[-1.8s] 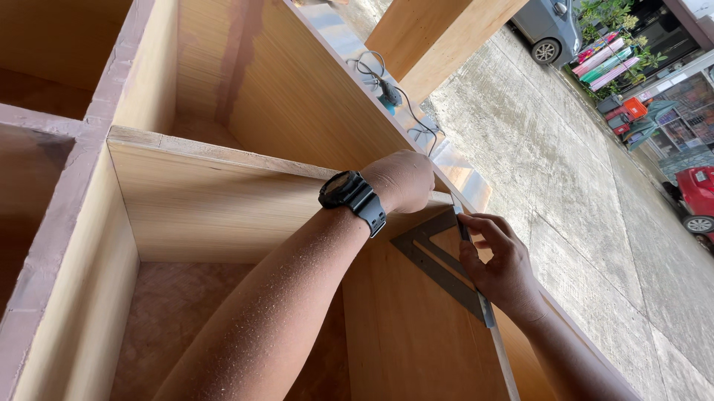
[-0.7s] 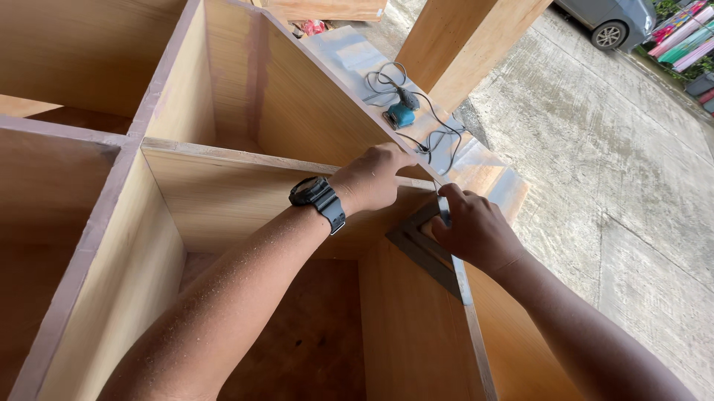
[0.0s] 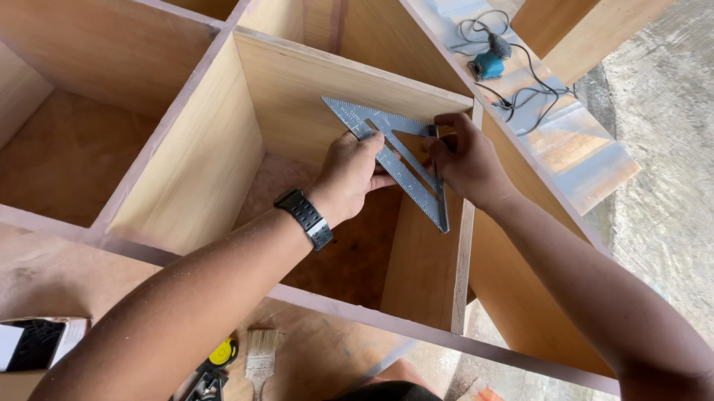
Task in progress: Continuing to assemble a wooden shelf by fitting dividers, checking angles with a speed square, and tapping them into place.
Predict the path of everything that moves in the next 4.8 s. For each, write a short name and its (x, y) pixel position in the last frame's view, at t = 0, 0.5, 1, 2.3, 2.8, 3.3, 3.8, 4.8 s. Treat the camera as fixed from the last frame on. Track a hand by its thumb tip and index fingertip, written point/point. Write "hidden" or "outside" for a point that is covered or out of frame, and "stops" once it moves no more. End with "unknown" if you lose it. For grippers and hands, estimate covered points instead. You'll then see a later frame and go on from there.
gray metal speed square: (399, 149) (403, 152) (418, 151) (422, 143) (421, 141) (426, 134) stops
left hand: (383, 137)/(386, 146) (387, 143)/(383, 149) (404, 143)/(403, 149) (408, 137)/(411, 141) (414, 131)/(411, 134) (414, 124)/(412, 128) stops
right hand: (436, 153)/(438, 132) (509, 161)/(514, 139) (492, 152)/(500, 123) (479, 163)/(488, 122) (475, 166)/(467, 133) (476, 164)/(469, 132) stops

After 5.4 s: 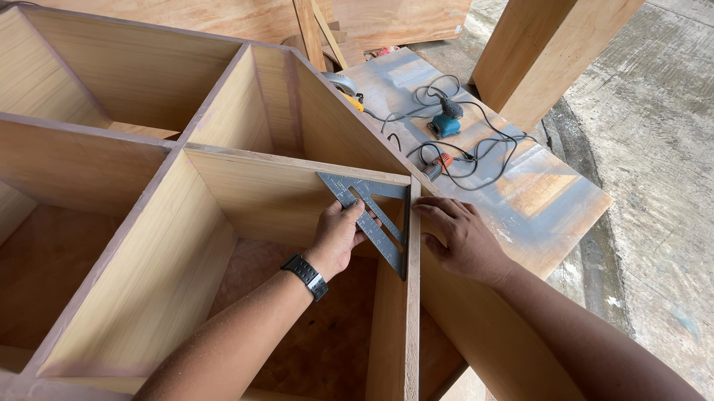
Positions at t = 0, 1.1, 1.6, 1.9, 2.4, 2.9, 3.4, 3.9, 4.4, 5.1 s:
gray metal speed square: (377, 213) (358, 369) (361, 385) (360, 383) (360, 381) (359, 381) (360, 379) (360, 381) (359, 378) (356, 373)
left hand: (364, 207)/(363, 208) (300, 380)/(304, 355) (306, 390)/(319, 385) (303, 394)/(321, 379) outside/(318, 377) outside (291, 400)/outside (292, 397)/(317, 382) (293, 396)/(309, 392) (293, 395)/(303, 400)
right hand: (424, 242)/(414, 214) (381, 307)/(367, 313) (379, 324)/(379, 339) (381, 325)/(372, 342) (387, 299)/(369, 303) (394, 305)/(385, 314) (391, 305)/(384, 316) (388, 310)/(385, 315) stops

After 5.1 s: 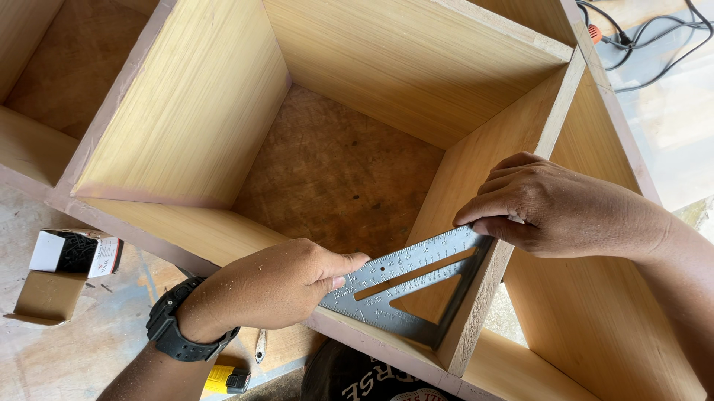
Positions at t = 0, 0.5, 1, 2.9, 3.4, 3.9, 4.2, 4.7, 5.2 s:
gray metal speed square: (415, 288) (417, 291) (415, 294) outside (593, 357) (502, 332) (486, 306) (476, 311) (490, 328)
left hand: (340, 287)/(349, 293) (338, 284)/(366, 269) (336, 283)/(361, 278) (545, 394)/outside (450, 368)/(437, 371) (470, 369)/(410, 372) (458, 375)/(415, 372) stops

